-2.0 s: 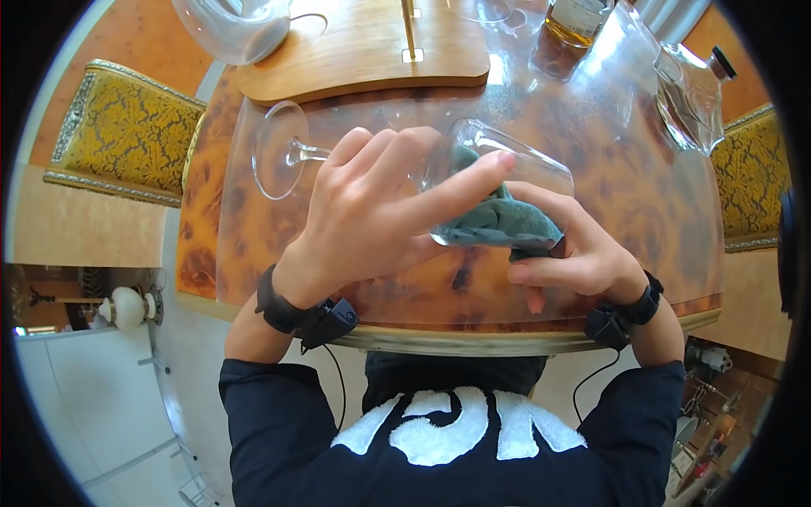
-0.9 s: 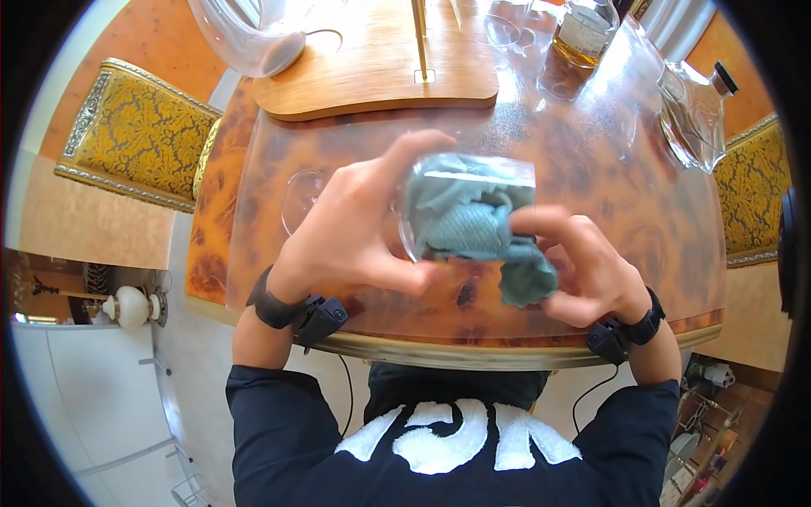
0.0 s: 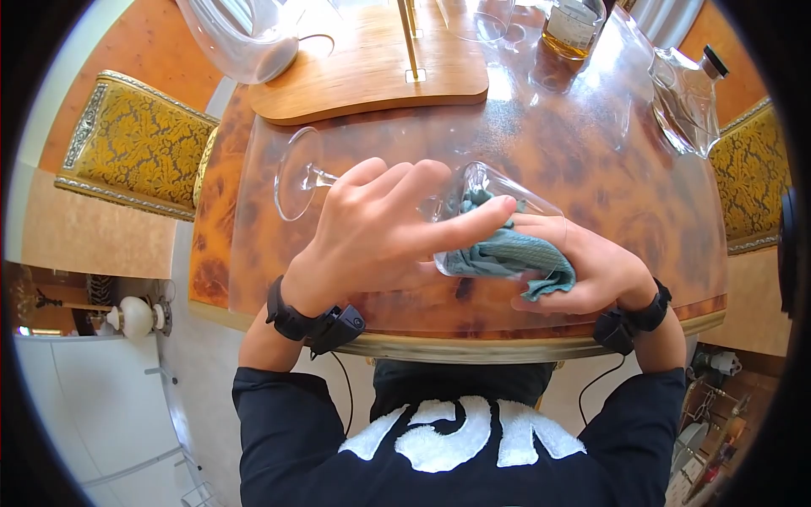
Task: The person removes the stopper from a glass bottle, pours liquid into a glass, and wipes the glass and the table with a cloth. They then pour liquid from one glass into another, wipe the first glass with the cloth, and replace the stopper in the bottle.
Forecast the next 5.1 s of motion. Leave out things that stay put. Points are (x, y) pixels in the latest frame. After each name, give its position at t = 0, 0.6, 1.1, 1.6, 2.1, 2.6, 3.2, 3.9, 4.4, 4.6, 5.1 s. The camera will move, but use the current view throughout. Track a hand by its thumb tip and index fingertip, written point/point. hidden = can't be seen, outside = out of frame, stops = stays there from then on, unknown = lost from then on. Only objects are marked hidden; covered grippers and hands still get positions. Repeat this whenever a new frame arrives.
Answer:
clear stemmed wine glass: (482, 222) (434, 159) (487, 207) (496, 250) (441, 168) (449, 174) (454, 176) (495, 203) (473, 211) (487, 202) (416, 130)
teal cloth: (507, 248) (532, 160) (518, 208) (536, 224) (560, 165) (526, 190) (483, 181) (502, 230) (490, 193) (483, 211) (573, 155)
left hand: (455, 255)/(494, 198) (432, 204)/(430, 111) (468, 248)/(488, 159) (469, 288)/(504, 186) (442, 229)/(425, 111) (444, 230)/(432, 118) (443, 226)/(436, 119) (462, 241)/(494, 176) (480, 280)/(459, 128) (481, 253)/(464, 134) (439, 191)/(368, 72)
right hand: (532, 300)/(486, 239) (585, 159)/(564, 133) (519, 229)/(507, 159) (525, 228)/(521, 188) (547, 185)/(591, 134) (559, 232)/(528, 171) (543, 222)/(499, 183) (507, 274)/(477, 220) (510, 246)/(480, 227) (502, 269)/(480, 224) (603, 169)/(572, 147)

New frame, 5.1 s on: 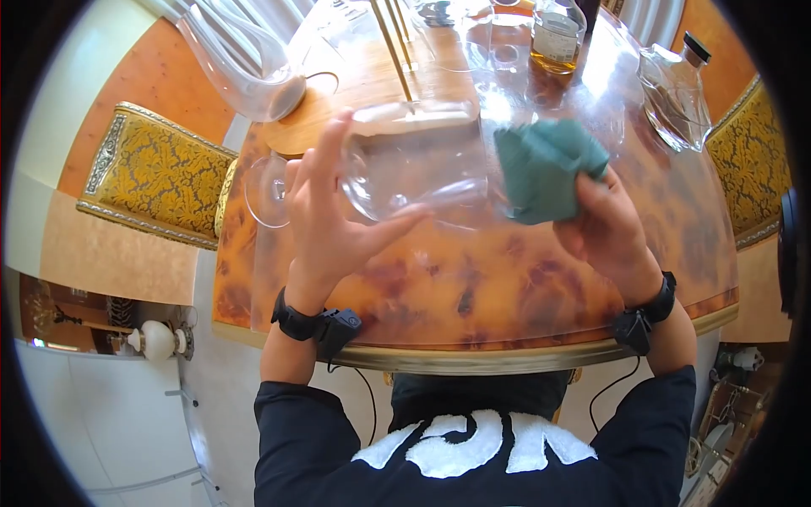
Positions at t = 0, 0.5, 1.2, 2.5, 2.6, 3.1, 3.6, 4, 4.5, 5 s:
clear stemmed wine glass: (403, 162) (497, 248) (460, 246) (461, 219) (481, 234) (498, 241) (426, 168) (347, 124) (382, 115) (458, 165)
teal cloth: (547, 169) (481, 247) (494, 188) (500, 233) (499, 239) (500, 246) (467, 201) (434, 186) (452, 193) (476, 230)
left hand: (429, 214)/(357, 117) (491, 293)/(469, 186) (477, 283)/(437, 200) (461, 292)/(424, 163) (466, 316)/(436, 169) (487, 311)/(473, 181) (429, 219)/(428, 167) (405, 193)/(412, 172) (415, 189)/(434, 164) (445, 231)/(458, 194)
right hand: (576, 178)/(547, 162) (547, 178)/(470, 212) (529, 273)/(510, 230) (574, 158)/(488, 192) (564, 163)/(485, 206) (556, 177)/(486, 208) (565, 156)/(492, 196) (520, 212)/(509, 180) (517, 235)/(500, 146) (445, 206)/(464, 30)

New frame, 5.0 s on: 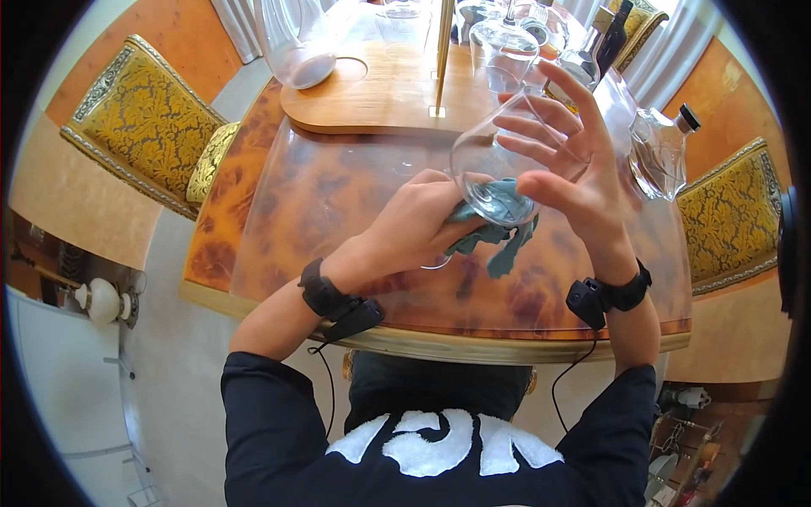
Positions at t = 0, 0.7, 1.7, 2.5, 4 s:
clear stemmed wine glass: (507, 162) (620, 155) (577, 159) (527, 187) (579, 161)
teal cloth: (497, 222) (387, 123) (443, 183) (422, 178) (444, 178)
left hand: (471, 218)/(487, 190) (332, 101)/(358, 96) (392, 133)/(449, 142) (398, 165)/(402, 132) outside
right hand: (516, 185)/(544, 67) (680, 159)/(649, 121) (638, 160)/(596, 144) (574, 171)/(547, 166) (635, 155)/(605, 143)

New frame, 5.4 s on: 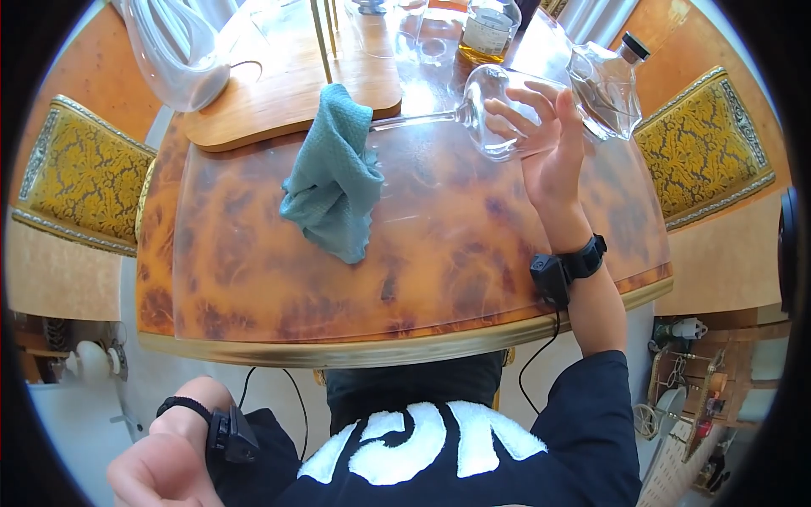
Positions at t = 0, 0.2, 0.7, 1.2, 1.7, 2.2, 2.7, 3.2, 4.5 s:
clear stemmed wine glass: (497, 113) (500, 112) (470, 122) (460, 129) (460, 137) (429, 138) (386, 193) (388, 187) (397, 168)
teal cloth: (333, 175) (332, 176) (336, 167) (324, 180) (321, 181) (312, 175) (309, 173) (309, 184) (316, 178)
left hand: outside outside (294, 114)/(311, 88) (256, 121)/(337, 119) (320, 178)/(319, 117) (296, 143)/(284, 107) (338, 167)/(351, 150) (257, 124)/(321, 124) (266, 120)/(317, 117)
right hand: (575, 95)/(525, 83) (572, 90)/(533, 87) (542, 100)/(500, 100) (536, 106)/(485, 102) (530, 105)/(483, 103) (494, 115)/(455, 119) (401, 240)/(394, 159) (409, 207)/(393, 169) (426, 184)/(408, 151)

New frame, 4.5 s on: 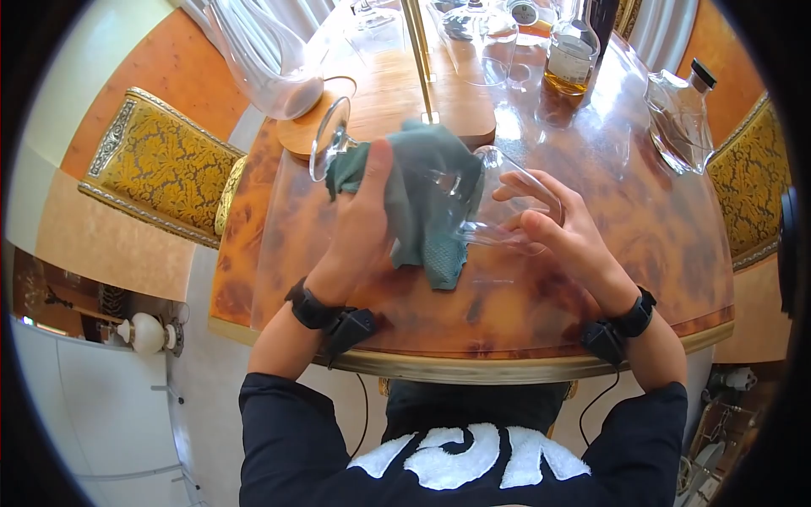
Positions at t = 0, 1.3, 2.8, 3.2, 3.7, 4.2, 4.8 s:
clear stemmed wine glass: (494, 198) (495, 196) (474, 207) (481, 205) (480, 248) (478, 256) (486, 234)
teal cloth: (421, 200) (396, 195) (390, 193) (401, 192) (425, 229) (420, 254) (416, 224)
left hand: (375, 141)/(423, 143) (377, 189)/(378, 156) (336, 154)/(352, 142) (397, 203)/(394, 181) (434, 243)/(447, 207) (446, 262)/(459, 197) (450, 222)/(460, 185)
right hand: (522, 216)/(504, 181) (554, 191)/(509, 182) (514, 225)/(491, 187) (515, 226)/(497, 188) (488, 300)/(476, 218) (515, 271)/(483, 216) (499, 277)/(504, 190)

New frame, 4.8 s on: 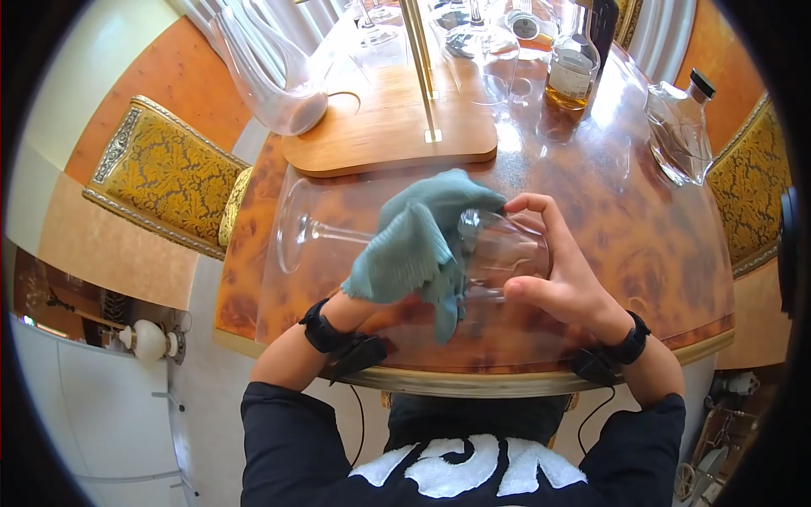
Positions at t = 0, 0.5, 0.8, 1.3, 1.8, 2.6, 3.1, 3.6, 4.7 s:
clear stemmed wine glass: (488, 253) (489, 244) (487, 234) (469, 218) (465, 229) (439, 255) (480, 286) (450, 250) (371, 182)
teal cloth: (421, 243) (421, 235) (415, 220) (431, 254) (421, 256) (365, 248) (386, 271) (389, 243) (350, 192)
left hand: (453, 242)/(463, 205) (404, 231)/(411, 214) (413, 228)/(431, 213) (486, 288)/(470, 183) (469, 270)/(464, 201) (418, 248)/(424, 230) (460, 282)/(463, 266) (417, 245)/(419, 216) (382, 224)/(369, 173)
right hand: (501, 295)/(506, 210) (503, 278)/(508, 201) (509, 247)/(503, 210) (537, 213)/(488, 223) (519, 239)/(478, 236) (513, 325)/(516, 194) (471, 343)/(480, 239) (493, 299)/(498, 230) (497, 295)/(501, 231)

